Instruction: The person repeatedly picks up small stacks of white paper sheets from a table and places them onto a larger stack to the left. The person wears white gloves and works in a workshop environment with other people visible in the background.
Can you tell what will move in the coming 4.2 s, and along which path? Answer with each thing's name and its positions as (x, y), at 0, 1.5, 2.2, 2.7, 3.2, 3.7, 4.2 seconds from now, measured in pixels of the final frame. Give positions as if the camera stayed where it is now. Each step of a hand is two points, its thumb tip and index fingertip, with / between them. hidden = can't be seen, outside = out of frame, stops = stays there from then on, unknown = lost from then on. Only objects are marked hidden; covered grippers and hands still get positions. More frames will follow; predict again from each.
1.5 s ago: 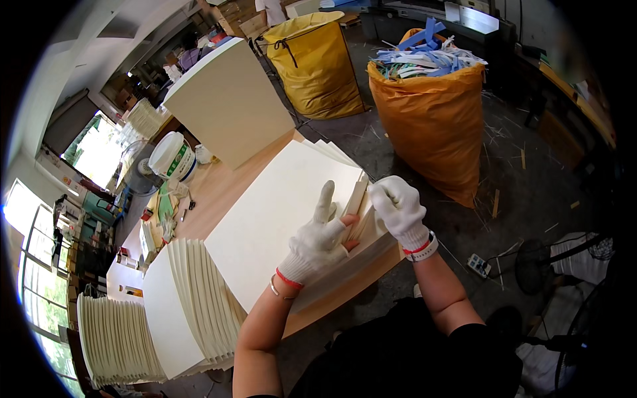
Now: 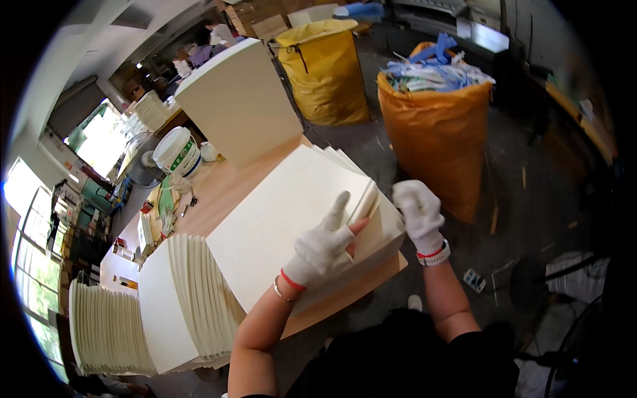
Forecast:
batch of white paper sheets: (287, 221) (175, 291) (166, 307) (163, 302) stops
left hand: (347, 245)/(361, 216) (184, 370)/(182, 358) (169, 361)/(167, 357) (340, 284)/(345, 269) (348, 256)/(344, 254) (350, 260)/(340, 250) (352, 260)/(347, 238)
right hand: (397, 196)/(398, 191) (377, 165)/(374, 177) (388, 165)/(380, 172) (406, 237)/(408, 230) (366, 215)/(369, 208) (379, 209)/(377, 192) (378, 212)/(376, 196)

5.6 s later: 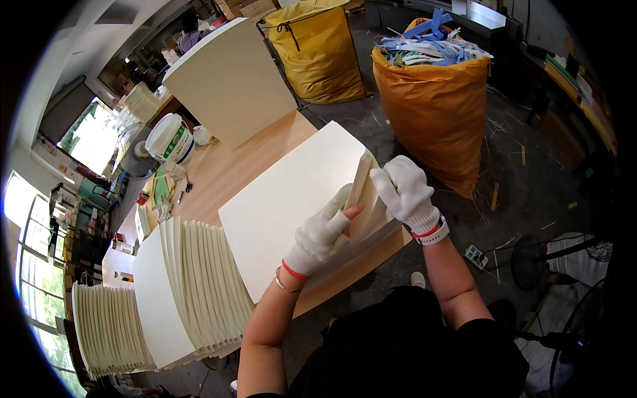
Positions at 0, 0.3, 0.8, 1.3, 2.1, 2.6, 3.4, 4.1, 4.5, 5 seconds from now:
left hand: (345, 228)/(355, 213) (354, 230)/(346, 215) (347, 225)/(359, 199) (351, 224)/(358, 200) (356, 230)/(358, 206) (348, 227)/(358, 209) (350, 221)/(367, 200) (354, 225)/(361, 201) stops

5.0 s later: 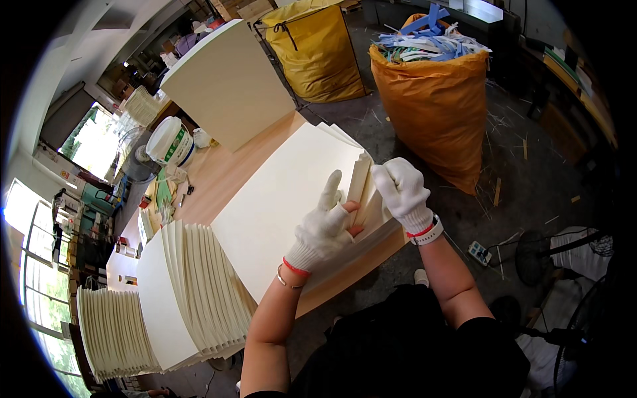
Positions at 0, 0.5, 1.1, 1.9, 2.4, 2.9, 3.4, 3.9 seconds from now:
left hand: (355, 229)/(358, 204) (354, 224)/(353, 210) (346, 219)/(364, 200) (348, 224)/(360, 203) (349, 223)/(363, 197) (359, 228)/(358, 209) (366, 234)/(354, 184) (347, 214)/(330, 181)
right hand: (375, 180)/(372, 167) (375, 184)/(370, 172) (376, 180)/(370, 170) (376, 177)/(372, 175) (373, 178)/(378, 181) (377, 179)/(373, 176) (368, 136)/(359, 163) (363, 157)/(363, 163)

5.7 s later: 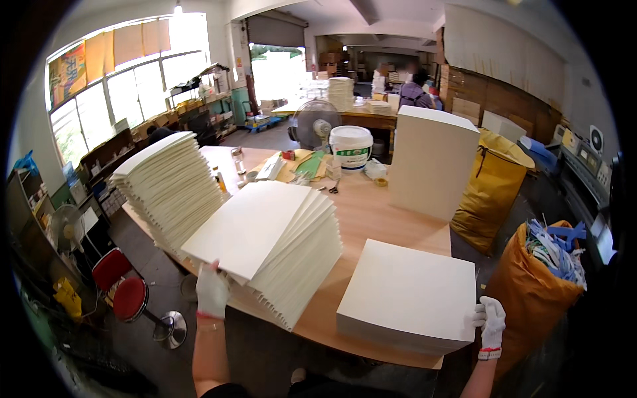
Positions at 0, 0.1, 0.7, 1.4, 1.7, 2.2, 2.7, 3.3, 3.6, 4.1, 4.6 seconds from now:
batch of white paper sheets: (411, 291) (411, 291) (412, 280) stops
left hand: (213, 261)/(213, 257) (214, 271)/(206, 264) (430, 325)/(432, 322) (428, 324)/(435, 311) (426, 329)/(441, 313) (429, 324)/(444, 310) (429, 323)/(440, 313) (429, 322)/(442, 314) (430, 320)/(440, 314) (432, 326)/(441, 313) (428, 322)/(446, 312)
right hand: (491, 301)/(483, 301) (493, 308)/(487, 305) (467, 316)/(474, 327) (470, 307)/(477, 297) stops

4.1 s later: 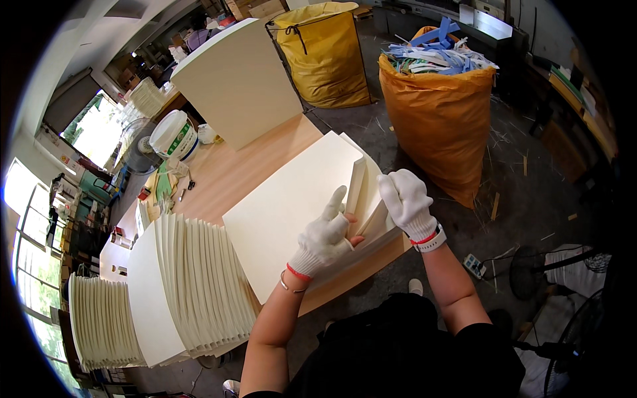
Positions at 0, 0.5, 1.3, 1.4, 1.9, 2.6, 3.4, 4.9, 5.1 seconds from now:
left hand: (357, 238)/(352, 220) (351, 237)/(358, 213) (354, 234)/(359, 212) (354, 235)/(361, 212) (357, 238)/(355, 219) (357, 237)/(352, 215) (355, 235)/(362, 209) stops

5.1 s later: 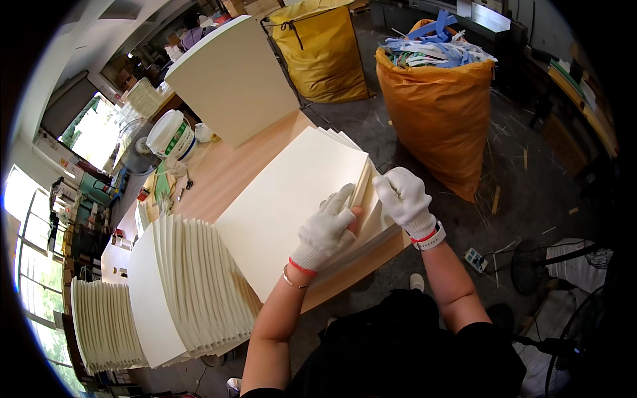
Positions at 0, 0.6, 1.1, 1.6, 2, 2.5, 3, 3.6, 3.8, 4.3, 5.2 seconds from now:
batch of white paper sheets: (287, 206) (288, 206) (290, 206) (290, 206) (290, 205) (288, 206) (292, 206) (296, 227) (258, 257) (134, 296) (139, 309)
left hand: (357, 223)/(360, 207) (348, 227)/(363, 208) (354, 228)/(365, 209) (359, 234)/(364, 209) (355, 226)/(365, 209) (357, 232)/(364, 203) (359, 233)/(346, 194) (263, 290)/(262, 269) (241, 323)/(239, 305) (154, 352)/(152, 345) (340, 261)/(341, 248)
right hand: (378, 189)/(374, 179) (379, 188)/(374, 177) (380, 186)/(376, 182) (380, 184)/(377, 181) (377, 180)/(382, 186) (393, 177)/(389, 175) (364, 161)/(356, 167) (375, 158)/(364, 159) (370, 150)/(373, 163) (376, 147)/(373, 164) (401, 207)/(408, 206)

